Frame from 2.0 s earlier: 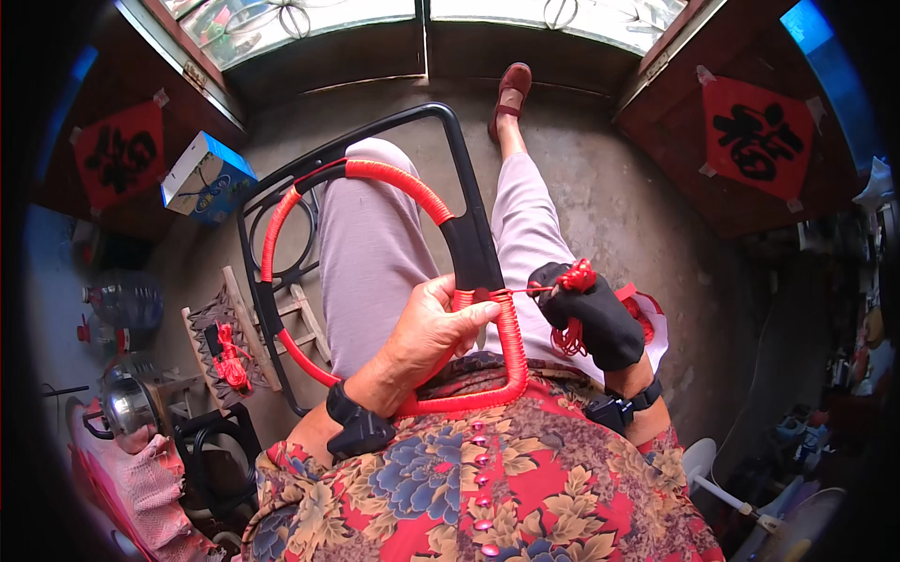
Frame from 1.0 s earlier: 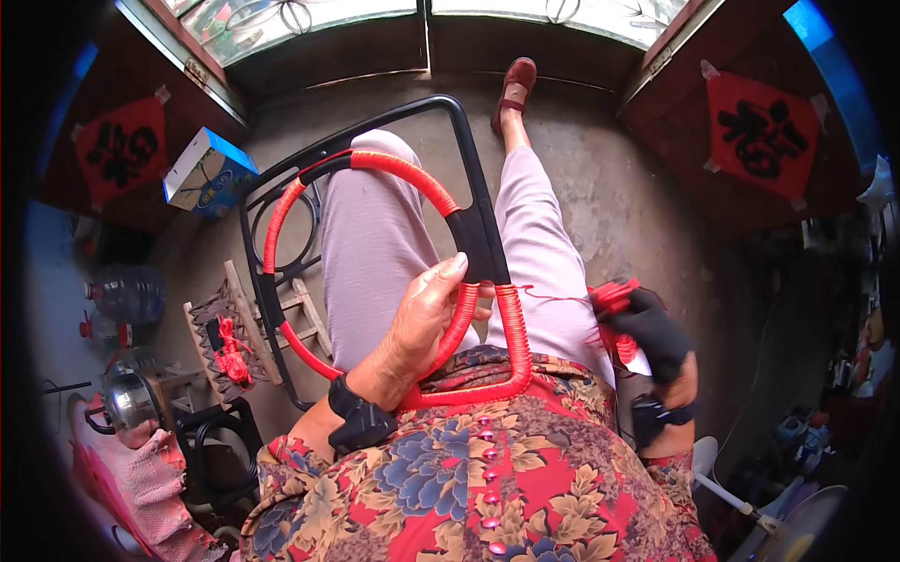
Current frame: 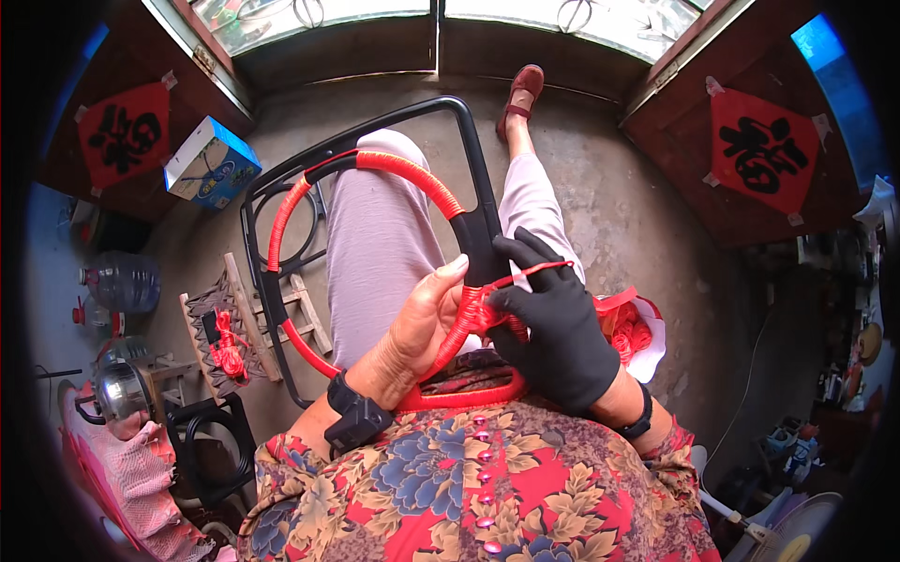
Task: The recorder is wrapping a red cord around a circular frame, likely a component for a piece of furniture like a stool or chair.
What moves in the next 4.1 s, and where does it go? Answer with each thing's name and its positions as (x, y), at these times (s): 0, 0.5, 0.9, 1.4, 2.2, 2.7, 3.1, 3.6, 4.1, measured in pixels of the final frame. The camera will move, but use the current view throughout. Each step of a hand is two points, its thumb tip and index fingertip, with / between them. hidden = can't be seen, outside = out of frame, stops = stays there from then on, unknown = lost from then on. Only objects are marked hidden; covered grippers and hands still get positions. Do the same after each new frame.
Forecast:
bundle of red cord: (492, 311) (656, 237) (686, 250) (567, 286) (625, 248) (458, 280) (467, 281) (704, 264) (536, 284)
left hand: (461, 266)/(490, 276) (495, 299)/(502, 291) (492, 299)/(497, 295) (493, 296)/(498, 286) (467, 274)/(476, 279) (470, 283)/(483, 290) (495, 314)/(493, 299) (498, 307)/(500, 298) (501, 295)/(501, 291)
right hand: (498, 327)/(499, 292) (671, 246)/(668, 231) (692, 251)/(687, 235) (541, 293)/(530, 295) (614, 242)/(619, 241) (536, 301)/(527, 260) (505, 315)/(490, 310) (699, 239)/(685, 226) (530, 278)/(522, 296)

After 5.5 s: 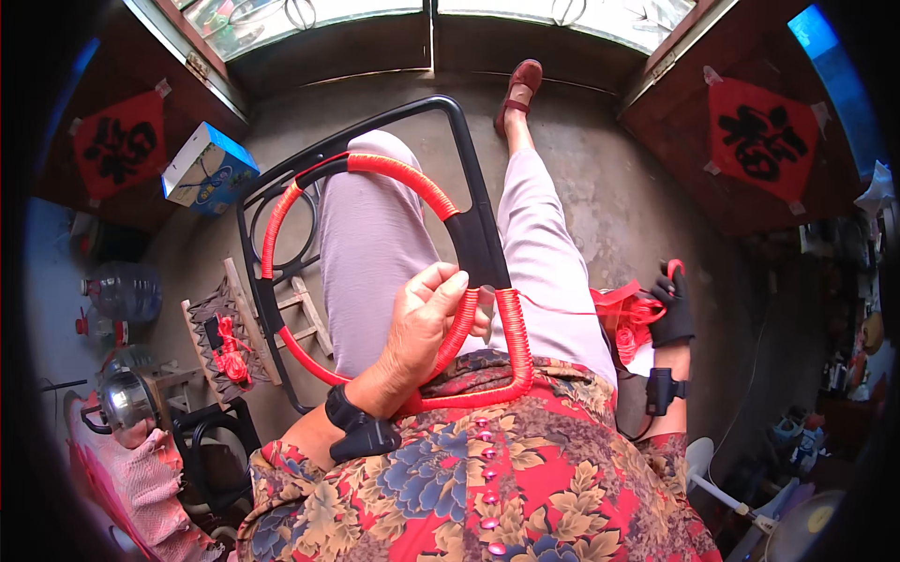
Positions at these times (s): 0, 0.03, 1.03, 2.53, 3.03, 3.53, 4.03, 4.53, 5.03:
bundle of red cord: (655, 295) (661, 303) (492, 308) (572, 275) (598, 249) (459, 238) (527, 251) (612, 262) (590, 279)
left hand: (461, 275)/(471, 282) (461, 274)/(470, 281) (484, 318)/(492, 297) (484, 299)/(494, 284) (455, 267)/(473, 275) (449, 275)/(462, 262) (456, 269)/(470, 261) (467, 278)/(473, 257) (467, 280)/(470, 267)
right hand: (666, 261)/(649, 259) (679, 271)/(663, 268) (514, 281)/(507, 232) (574, 244)/(561, 263) (575, 231)/(572, 238) (526, 247)/(520, 238) (543, 262)/(532, 255) (626, 246)/(593, 231) (573, 274)/(564, 276)

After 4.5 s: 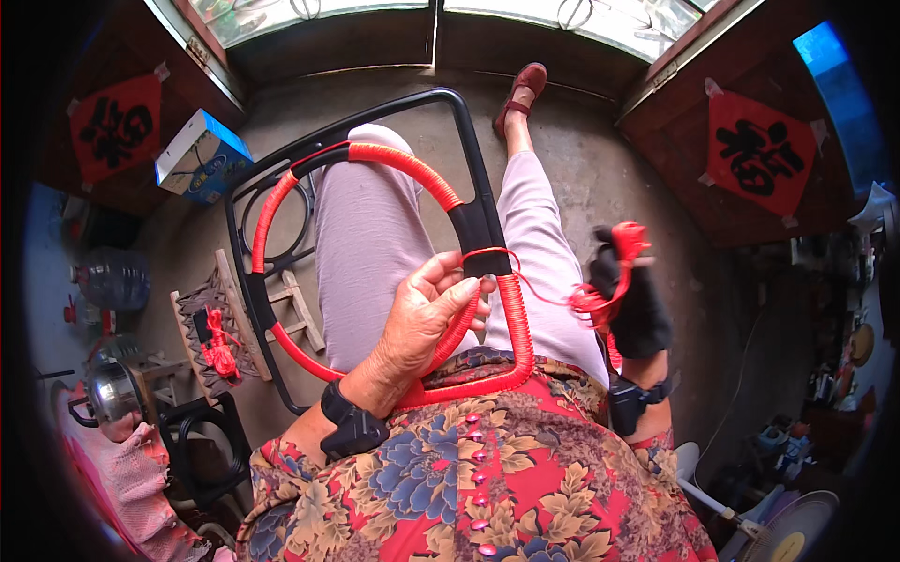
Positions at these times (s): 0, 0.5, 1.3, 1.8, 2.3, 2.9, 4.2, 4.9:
bundle of red cord: (615, 270) (592, 285) (531, 264) (539, 286) (627, 290) (488, 302) (635, 282) (577, 254)
left hand: (470, 279)/(475, 258) (469, 281)/(472, 267) (478, 294)/(462, 278) (476, 293)/(470, 297) (477, 281)/(474, 287) (469, 278)/(478, 266) (461, 283)/(462, 281) (474, 280)/(475, 281)
right hand: (629, 255)/(596, 238) (575, 280)/(565, 281) (509, 262)/(509, 273) (513, 290)/(515, 296) (649, 265)/(642, 267) (499, 321)/(490, 292) (641, 259)/(632, 246) (590, 236)/(576, 257)

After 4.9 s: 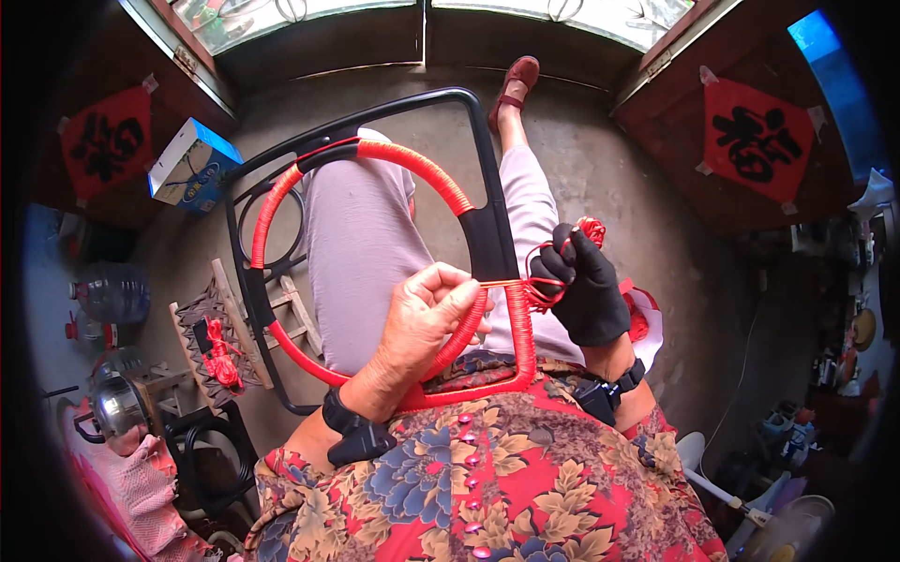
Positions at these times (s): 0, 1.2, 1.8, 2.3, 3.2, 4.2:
bundle of red cord: (574, 250) (418, 234) (636, 231) (623, 239) (585, 267) (646, 275)
left hand: (470, 282)/(472, 282) (452, 263)/(467, 251) (450, 260)/(471, 255) (466, 274)/(466, 244) (466, 275)/(467, 265) (457, 269)/(462, 270)
right hand: (587, 232)/(574, 254) (492, 273)/(475, 263) (626, 252)/(619, 220) (629, 251)/(613, 227) (548, 272)/(537, 281) (663, 239)/(646, 239)

